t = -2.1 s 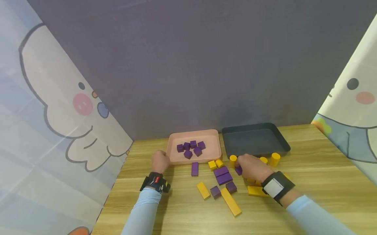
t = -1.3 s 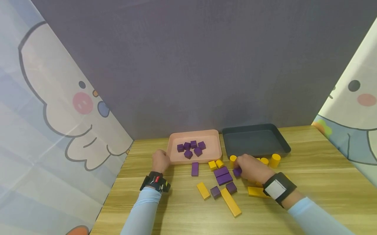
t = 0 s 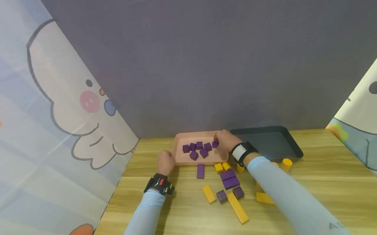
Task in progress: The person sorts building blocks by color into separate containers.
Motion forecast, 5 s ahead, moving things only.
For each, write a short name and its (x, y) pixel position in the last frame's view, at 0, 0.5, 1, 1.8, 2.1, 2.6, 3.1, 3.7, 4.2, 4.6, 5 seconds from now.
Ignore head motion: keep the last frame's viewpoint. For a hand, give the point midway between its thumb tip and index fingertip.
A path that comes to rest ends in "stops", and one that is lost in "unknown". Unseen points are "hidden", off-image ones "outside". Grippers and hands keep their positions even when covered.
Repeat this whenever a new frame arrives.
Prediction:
dark purple cube: (238, 193) (238, 193) (238, 193) (238, 193) (238, 193) (237, 192) (236, 191) (220, 162) hidden hidden hidden
right hand: (217, 148) (217, 149) (218, 148) (228, 183) (237, 197) (238, 201) (237, 198) (220, 170) (215, 151) (217, 154) (220, 153)

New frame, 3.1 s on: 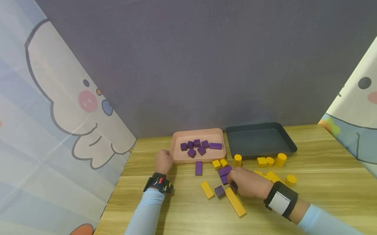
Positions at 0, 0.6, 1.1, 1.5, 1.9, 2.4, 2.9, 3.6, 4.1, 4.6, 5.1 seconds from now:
dark purple cube: (234, 187) (218, 159) hidden hidden hidden (216, 152) stops
dark purple cube: (220, 192) (220, 192) (220, 192) (220, 192) (220, 192) (220, 192) (220, 192) (218, 191) (217, 191) (216, 188) (213, 155)
right hand: (235, 193) (218, 166) (212, 148) (214, 151) (217, 151) (217, 152) (211, 158) (214, 199) (216, 200) (216, 197) (212, 161)

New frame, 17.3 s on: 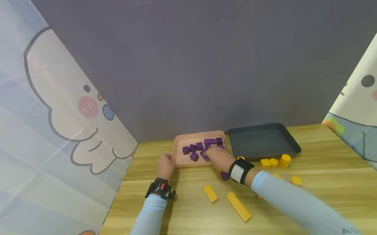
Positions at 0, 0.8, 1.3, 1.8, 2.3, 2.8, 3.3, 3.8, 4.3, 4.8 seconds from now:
purple rectangular block: (226, 175) (226, 175) (226, 175) (226, 175) (226, 175) (226, 175) (226, 175) (228, 177) (229, 183) (228, 182)
right hand: (210, 162) (207, 160) (207, 162) (203, 161) (203, 158) (218, 174) (227, 187) stops

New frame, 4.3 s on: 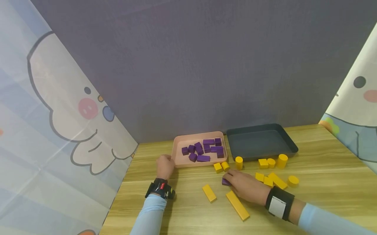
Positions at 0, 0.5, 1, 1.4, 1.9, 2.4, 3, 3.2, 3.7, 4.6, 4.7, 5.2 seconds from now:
purple rectangular block: (227, 181) (226, 181) (214, 162) (207, 150) (207, 151) (207, 153) stops
right hand: (227, 188) (227, 187) (214, 166) (206, 154) (207, 156) (207, 157) (207, 157) (207, 156) (207, 157) (227, 142) (231, 143) (243, 157)

